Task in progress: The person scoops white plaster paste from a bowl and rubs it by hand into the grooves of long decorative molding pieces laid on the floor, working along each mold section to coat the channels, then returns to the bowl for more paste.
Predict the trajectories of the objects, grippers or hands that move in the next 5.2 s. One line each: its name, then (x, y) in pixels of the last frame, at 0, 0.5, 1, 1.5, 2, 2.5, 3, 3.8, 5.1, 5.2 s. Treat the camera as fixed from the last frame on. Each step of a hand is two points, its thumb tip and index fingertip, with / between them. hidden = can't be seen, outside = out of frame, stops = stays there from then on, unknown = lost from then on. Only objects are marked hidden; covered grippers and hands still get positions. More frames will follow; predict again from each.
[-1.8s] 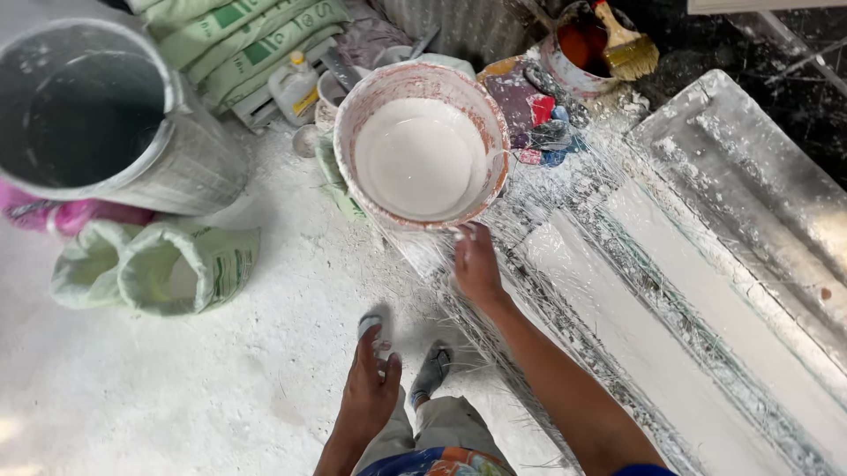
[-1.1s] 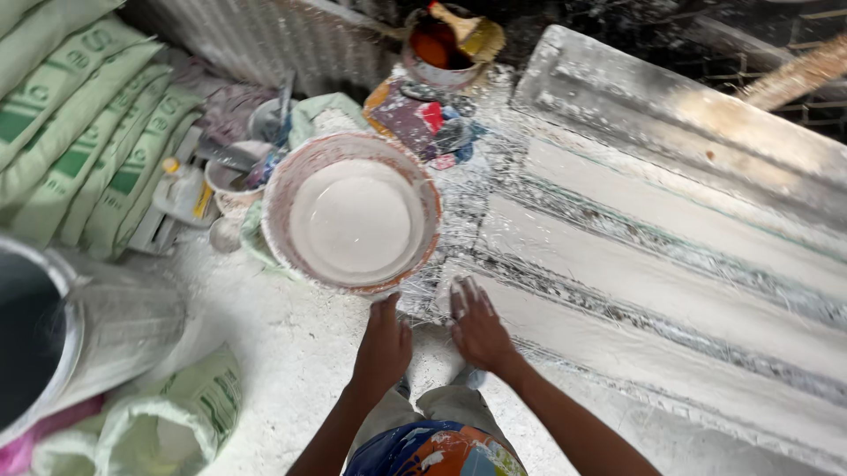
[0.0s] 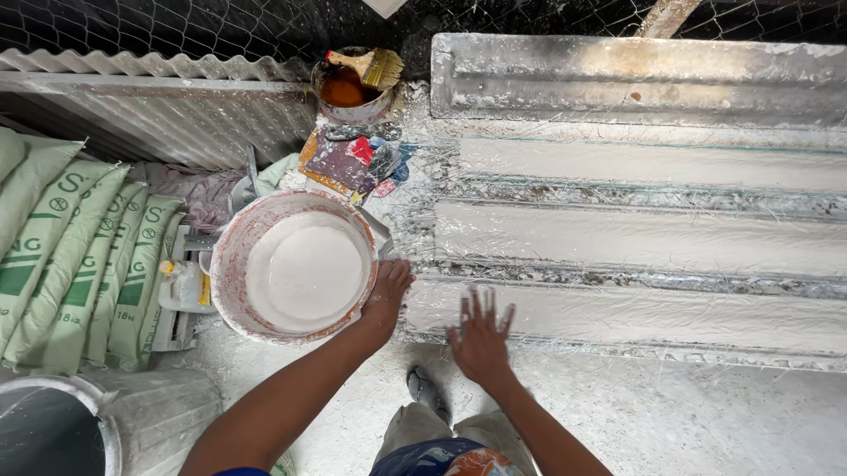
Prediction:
left hand: (381, 301)/(411, 273) (472, 293)/(491, 284) (578, 302)/(602, 292) (639, 310)/(648, 293) (552, 297)/(565, 282) (458, 248)/(446, 234) (684, 310)/(685, 290) outside outside outside
right hand: (449, 323)/(467, 292) (539, 339)/(561, 311) (617, 350)/(643, 327) (700, 363)/(719, 345) (639, 311)/(635, 295) (646, 278)/(644, 263) (745, 248)/(741, 242) outside outside outside

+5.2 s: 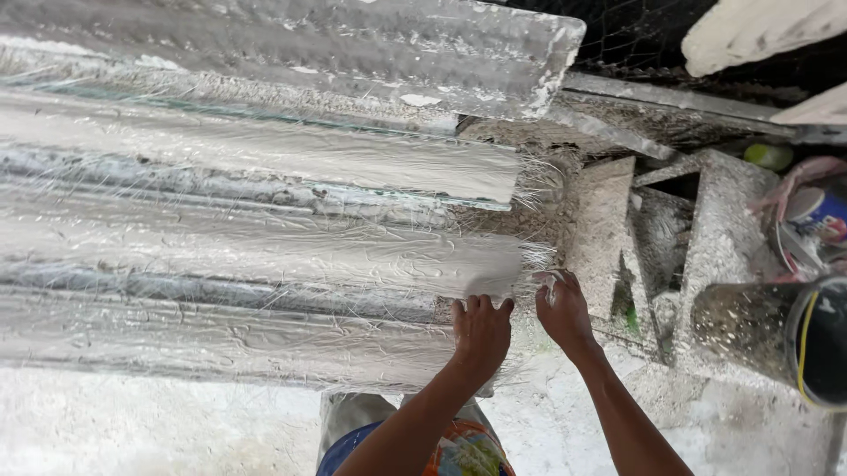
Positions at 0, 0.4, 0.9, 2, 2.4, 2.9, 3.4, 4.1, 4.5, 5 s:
left hand: (504, 319)/(508, 304) (434, 315)/(420, 297) (420, 310)/(413, 294) (439, 321)/(417, 300) (442, 320)/(417, 297) (378, 300)/(372, 283) (449, 321)/(421, 295) (344, 294)/(308, 275) (304, 288)/(282, 273) (208, 272)/(185, 264)
right hand: (543, 288)/(537, 277) (488, 298)/(486, 266) (466, 299)/(453, 262) (446, 298)/(429, 273) (433, 297)/(416, 267) (471, 293)/(454, 262) (436, 292)/(422, 260) (331, 271)/(302, 245) (287, 266)/(260, 237) (174, 253)/(135, 220)

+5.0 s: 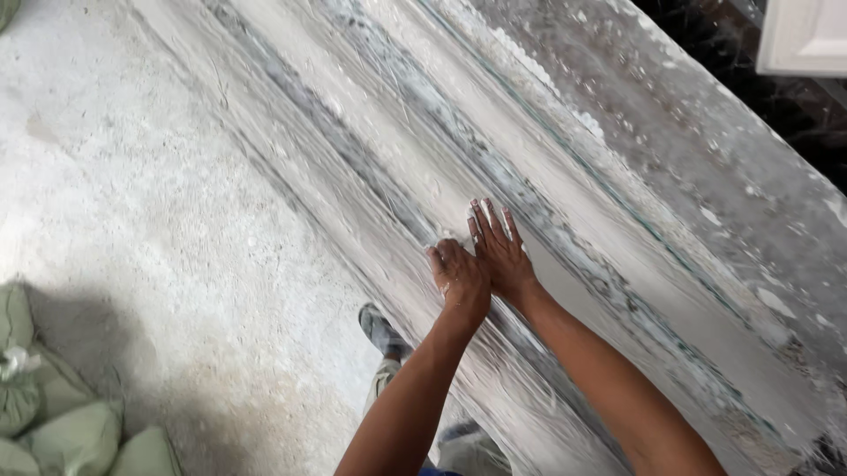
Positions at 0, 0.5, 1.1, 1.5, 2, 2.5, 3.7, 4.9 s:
left hand: (471, 280)/(456, 259) (397, 188)/(395, 195) (346, 161)/(340, 176) (417, 228)/(414, 223) (379, 171)/(366, 160) (297, 50)/(298, 54) (221, 11)/(217, 5) outside
right hand: (471, 253)/(472, 213) (439, 229)/(451, 196) (411, 201)/(418, 162) (402, 140)/(413, 109) (392, 171)/(398, 136) (293, 63)/(296, 26) outside outside

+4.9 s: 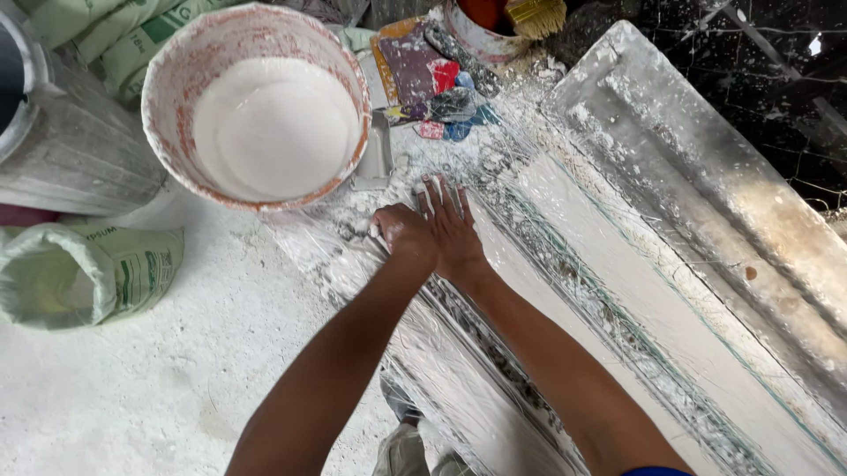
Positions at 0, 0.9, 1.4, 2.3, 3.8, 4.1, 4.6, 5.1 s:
left hand: (424, 251)/(410, 222) (432, 238)/(438, 233) (372, 264)/(390, 266) outside outside outside outside outside
right hand: (416, 239)/(426, 189) (609, 413)/(607, 399) (533, 475)/(551, 456) outside outside outside outside outside

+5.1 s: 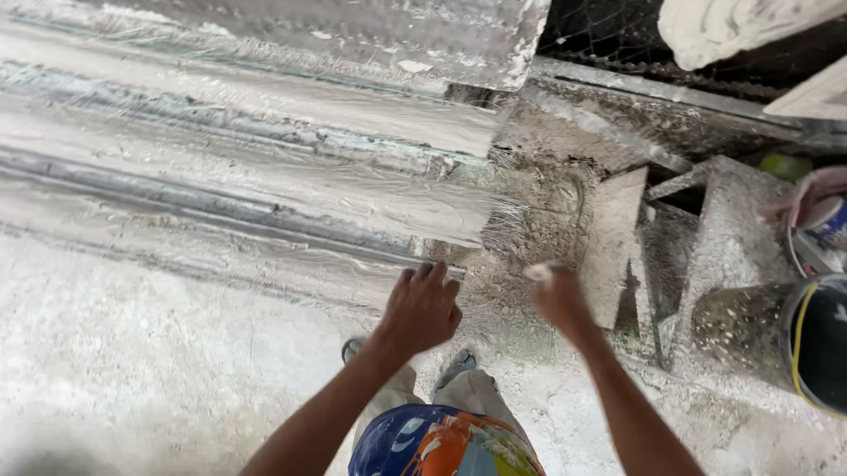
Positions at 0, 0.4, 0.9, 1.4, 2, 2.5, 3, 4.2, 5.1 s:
left hand: (454, 309)/(449, 293) (475, 308)/(474, 299) (446, 300)/(442, 301) (447, 333)/(439, 318) (425, 340)/(429, 331) (418, 348)/(408, 336) (304, 309)/(297, 304) (133, 267)/(124, 257) outside
right hand: (541, 281)/(533, 270) (486, 292)/(483, 292) (458, 308)/(456, 280) (465, 301)/(471, 286) (471, 302)/(497, 265) (430, 318)/(417, 282) (298, 283)/(277, 249) (143, 239)/(119, 209) outside

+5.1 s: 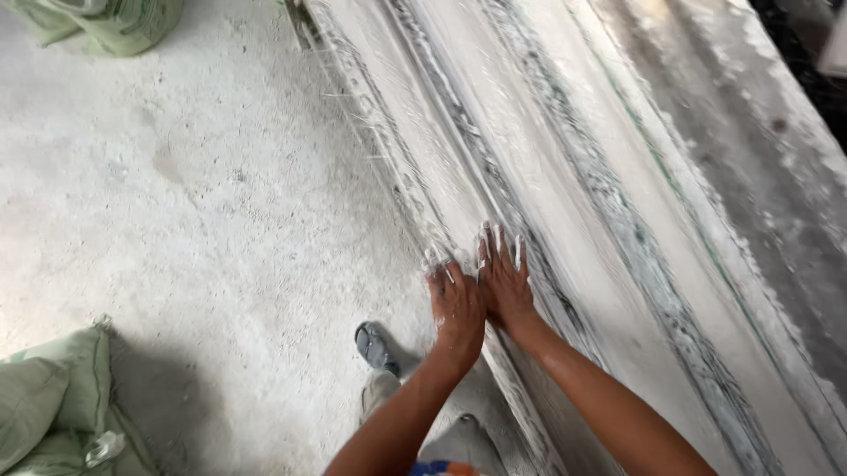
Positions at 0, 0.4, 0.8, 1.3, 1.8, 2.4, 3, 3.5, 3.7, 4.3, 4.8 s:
left hand: (473, 295)/(460, 273) (403, 181)/(397, 158) (344, 37)/(338, 38) (355, 105)/(354, 96) outside outside (318, 121)/(313, 96) (391, 347)/(387, 323) (430, 447)/(431, 424) outside outside
right hand: (470, 275)/(484, 228) (412, 164)/(424, 116) (350, 40)/outside (383, 113)/(397, 76) outside outside (417, 181)/(451, 151) (541, 394)/(575, 364) outside/(624, 463) outside outside

